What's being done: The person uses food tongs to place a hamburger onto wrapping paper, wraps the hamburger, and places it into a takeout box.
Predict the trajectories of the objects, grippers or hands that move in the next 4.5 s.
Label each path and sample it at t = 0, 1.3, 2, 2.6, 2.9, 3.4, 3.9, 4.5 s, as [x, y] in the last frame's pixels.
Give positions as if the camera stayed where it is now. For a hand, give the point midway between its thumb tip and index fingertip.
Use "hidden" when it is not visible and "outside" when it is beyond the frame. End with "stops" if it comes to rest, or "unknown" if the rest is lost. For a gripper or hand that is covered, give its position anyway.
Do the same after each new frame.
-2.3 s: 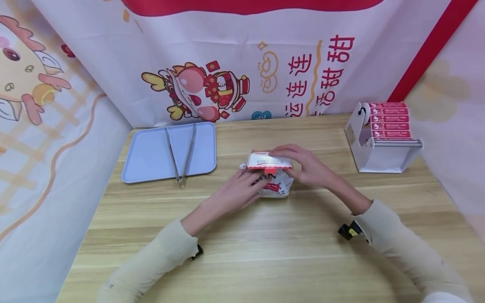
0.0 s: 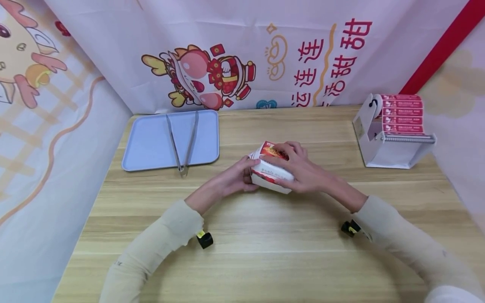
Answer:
left hand: [255, 159] [247, 168] [247, 181] [248, 184] stops
right hand: [264, 169] [255, 178] [253, 182] [255, 183] [256, 184] stops

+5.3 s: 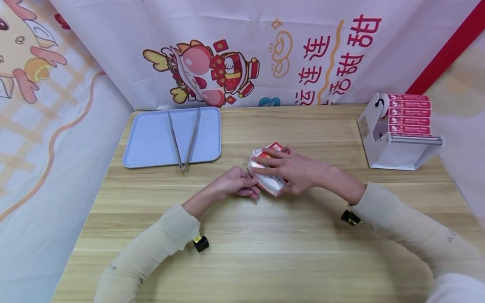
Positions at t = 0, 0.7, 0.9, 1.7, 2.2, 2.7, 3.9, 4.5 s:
left hand: [255, 185] [253, 182] [253, 183] [256, 167] [256, 167] [256, 169] [257, 161] [255, 165]
right hand: [261, 182] [261, 182] [262, 181] [267, 175] [266, 176] [265, 173] [264, 165] [262, 170]

